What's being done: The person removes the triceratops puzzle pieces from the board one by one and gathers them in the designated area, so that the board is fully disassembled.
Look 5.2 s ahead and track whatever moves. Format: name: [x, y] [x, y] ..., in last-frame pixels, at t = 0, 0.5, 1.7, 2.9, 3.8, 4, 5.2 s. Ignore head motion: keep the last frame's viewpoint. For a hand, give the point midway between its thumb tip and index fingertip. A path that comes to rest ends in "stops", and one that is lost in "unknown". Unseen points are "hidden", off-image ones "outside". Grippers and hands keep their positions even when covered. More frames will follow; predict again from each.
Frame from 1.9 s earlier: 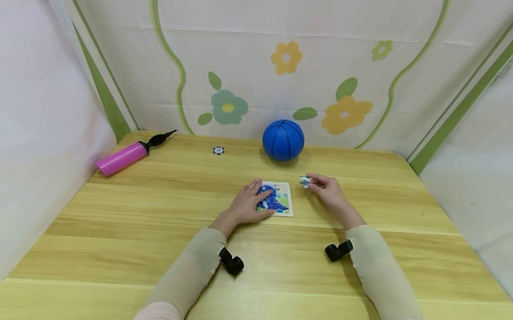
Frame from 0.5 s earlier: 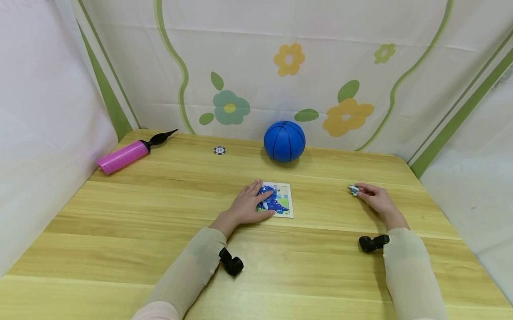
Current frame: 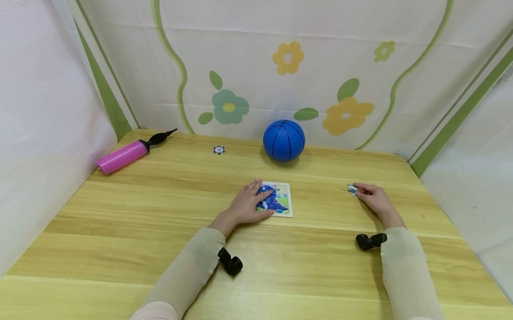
right hand: [357, 189] [361, 183] [297, 177] [279, 190] stops

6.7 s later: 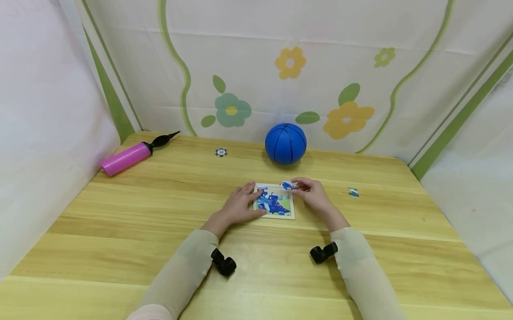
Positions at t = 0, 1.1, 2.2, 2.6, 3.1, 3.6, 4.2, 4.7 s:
blue and white edge puzzle piece: [288, 186] [342, 184] [336, 189] stops
right hand: [292, 187] [348, 186] [343, 188] [339, 180] [299, 178] [272, 188] [268, 194] [265, 195]

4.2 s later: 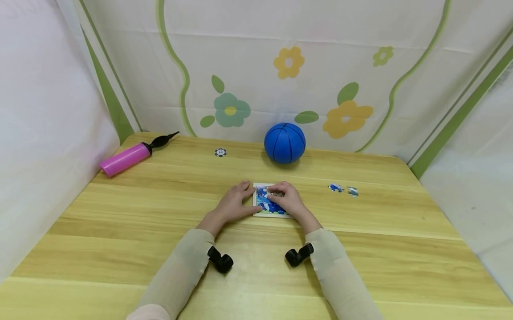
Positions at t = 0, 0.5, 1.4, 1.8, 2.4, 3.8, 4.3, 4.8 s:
blue corner puzzle piece: [262, 191] [262, 191] [262, 191] [261, 190] [264, 186] [321, 184] stops
right hand: [268, 194] [265, 195] [264, 192] [264, 187] [267, 185] [326, 184] stops

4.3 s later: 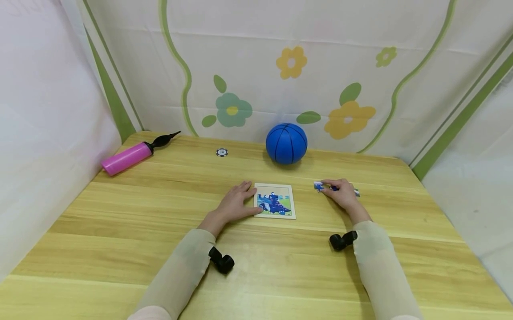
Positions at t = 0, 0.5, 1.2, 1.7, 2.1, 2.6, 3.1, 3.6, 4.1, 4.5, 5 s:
light green puzzle piece: [285, 202] [285, 202] [285, 202] [285, 202] [285, 202] [285, 202] [285, 201] [285, 201] [288, 196] [316, 194] [348, 197]
right hand: [322, 185] [323, 185] [307, 183] [288, 201] [287, 202] [287, 203] [287, 201] [287, 200] [293, 198] [320, 195] [354, 198]

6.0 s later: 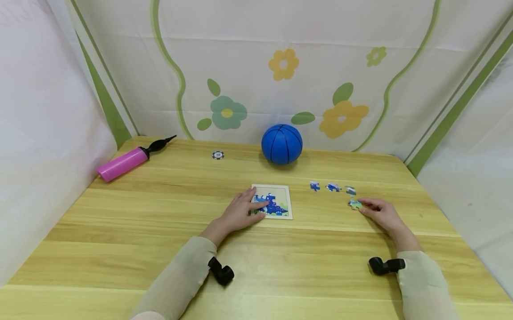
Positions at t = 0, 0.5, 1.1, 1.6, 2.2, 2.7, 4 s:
right hand: [362, 204] [363, 203] [353, 193] [304, 188] [278, 198] [274, 202] [274, 201]

